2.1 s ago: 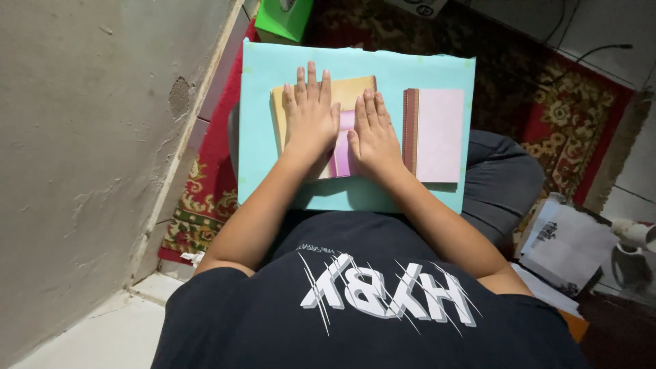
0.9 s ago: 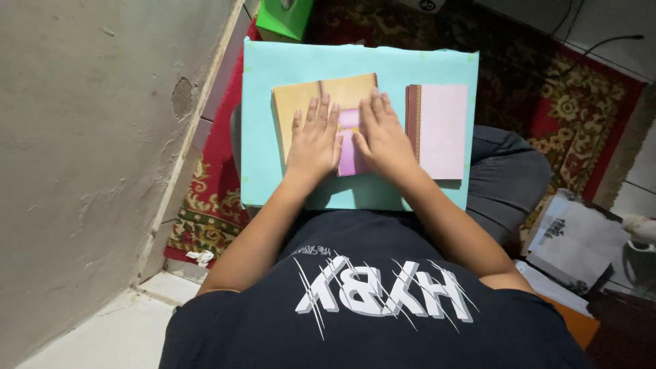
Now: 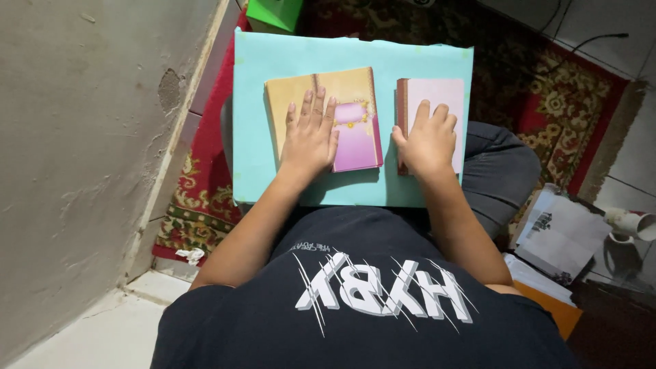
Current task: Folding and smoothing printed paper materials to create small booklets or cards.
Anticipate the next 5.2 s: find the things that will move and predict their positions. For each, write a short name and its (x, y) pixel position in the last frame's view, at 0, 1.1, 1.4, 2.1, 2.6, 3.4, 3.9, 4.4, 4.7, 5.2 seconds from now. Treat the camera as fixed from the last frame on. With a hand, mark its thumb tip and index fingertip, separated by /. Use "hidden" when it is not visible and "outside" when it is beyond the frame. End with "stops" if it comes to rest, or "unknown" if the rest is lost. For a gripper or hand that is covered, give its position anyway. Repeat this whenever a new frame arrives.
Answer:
gold and pink folded card: (432, 123) (353, 114) (322, 120) stops
left hand: (337, 130)/(334, 98) (281, 129)/(266, 86) (290, 126)/(272, 91) (320, 131)/(301, 98) (330, 135)/(303, 97) (323, 134)/(306, 98) (323, 133)/(306, 98) (322, 131)/(305, 96) (328, 133)/(318, 103) (341, 106)/(330, 74)
right hand: (396, 128)/(426, 105) (401, 104)/(396, 105) (373, 111)/(368, 120) (370, 117)/(380, 93) (363, 122)/(367, 106) (328, 124)/(319, 94) (328, 132)/(324, 95) (335, 127)/(335, 91) (342, 132)/(350, 94) (343, 133)/(350, 94)

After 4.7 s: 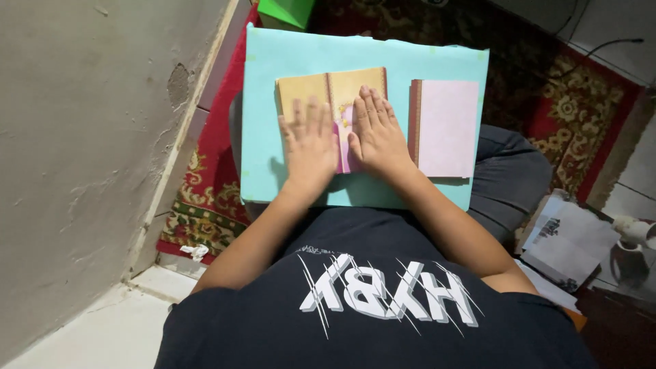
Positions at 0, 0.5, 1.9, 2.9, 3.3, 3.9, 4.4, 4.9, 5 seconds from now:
left hand: (335, 136)/(327, 106) (349, 109)/(339, 77) (335, 120)/(323, 88) (337, 121)/(322, 88) (335, 105)/(325, 72) (329, 123)/(323, 90) (325, 127)/(320, 93) (325, 125)/(317, 92) (328, 122)/(316, 90)
right hand: (350, 135)/(358, 97) (351, 136)/(358, 97) (351, 134)/(359, 94) (344, 123)/(353, 86) (345, 134)/(352, 95) (333, 123)/(333, 83) (334, 140)/(327, 100) (334, 125)/(328, 86) (344, 123)/(339, 84)

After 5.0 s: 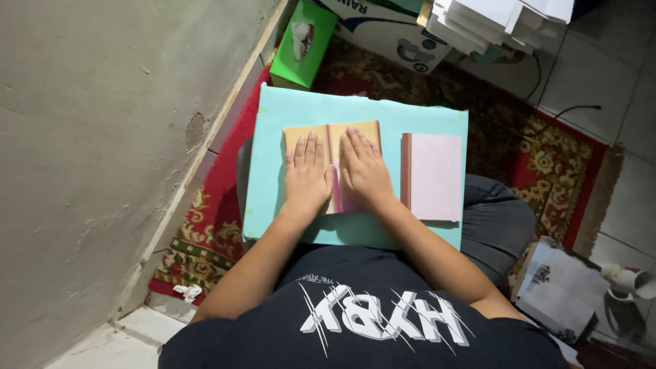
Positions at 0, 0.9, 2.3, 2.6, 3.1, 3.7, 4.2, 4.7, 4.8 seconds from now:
left hand: (330, 167)/(321, 138) (335, 175)/(328, 145) (342, 148)/(331, 119) (344, 186)/(340, 156) (348, 141)/(342, 112) (346, 169)/(346, 142) (332, 165)/(326, 138) (329, 170)/(324, 140) (329, 170)/(323, 140)
right hand: (344, 168)/(342, 135) (339, 168)/(340, 137) (348, 167)/(352, 135) (349, 167)/(351, 136) (349, 168)/(353, 137) (350, 169)/(352, 138) (349, 168)/(352, 137) (336, 181)/(329, 148) (336, 176)/(329, 143)

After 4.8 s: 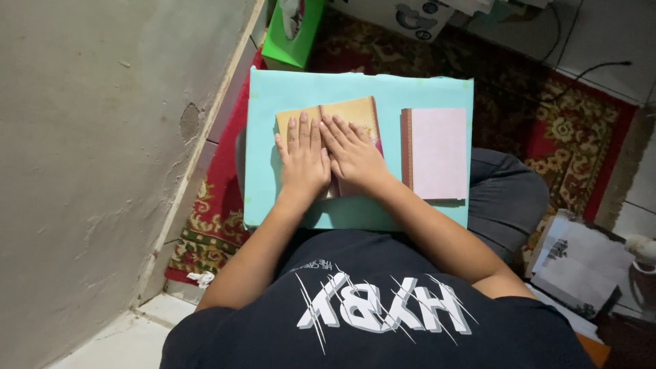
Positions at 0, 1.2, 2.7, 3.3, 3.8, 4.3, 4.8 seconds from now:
gold and pink folded card: (435, 153) (435, 153) (444, 140) (454, 130) (350, 133) (341, 138) (340, 139)
left hand: (325, 151)/(316, 120) (332, 134)/(313, 104) (392, 220)/(390, 219) (295, 149)/(293, 140) (281, 147)/(280, 117) (332, 158)/(311, 124) (336, 159)/(313, 124)
right hand: (331, 156)/(321, 123) (349, 139)/(362, 106) (411, 149)/(442, 134) (502, 151)/(490, 134) (397, 138)/(402, 106) (391, 144)/(396, 109) (342, 150)/(329, 122)

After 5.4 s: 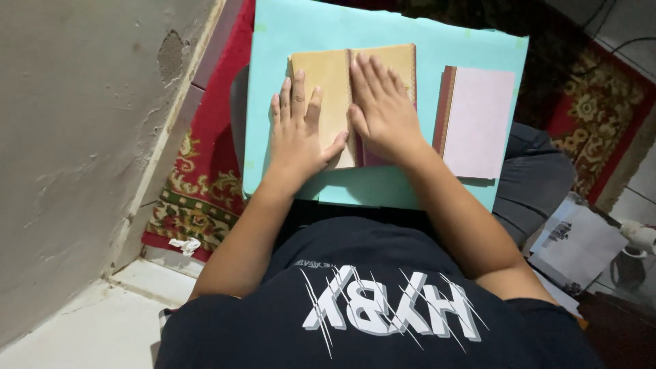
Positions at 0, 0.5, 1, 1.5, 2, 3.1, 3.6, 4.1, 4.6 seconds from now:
left hand: (346, 133)/(319, 88) (336, 126)/(315, 90) (360, 90)/(345, 49) (339, 116)/(330, 77) (335, 120)/(323, 83) (334, 122)/(322, 82) (332, 120)/(321, 78) (354, 133)/(346, 98) (362, 90)/(351, 48)
right hand: (352, 107)/(357, 64) (371, 118)/(382, 78) (371, 122)/(382, 80) (370, 120)/(382, 78) (342, 102)/(347, 58) (339, 124)/(348, 78) (353, 84)/(372, 40) (374, 116)/(395, 73) (372, 117)/(392, 75)

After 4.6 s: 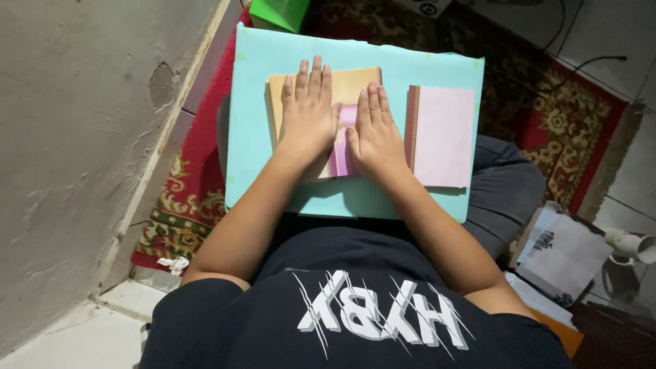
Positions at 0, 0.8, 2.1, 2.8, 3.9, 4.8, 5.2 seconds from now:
left hand: (339, 106)/(326, 70) (337, 108)/(329, 73) (323, 80)/(315, 68) (325, 121)/(319, 86) (333, 143)/(330, 109) (330, 140)/(329, 104) (327, 141)/(327, 104)
right hand: (348, 129)/(363, 92) (351, 128)/(365, 91) (344, 179)/(329, 135) (342, 166)/(334, 127) (338, 132)/(346, 92) (391, 127)/(408, 111) (399, 134)/(435, 121)

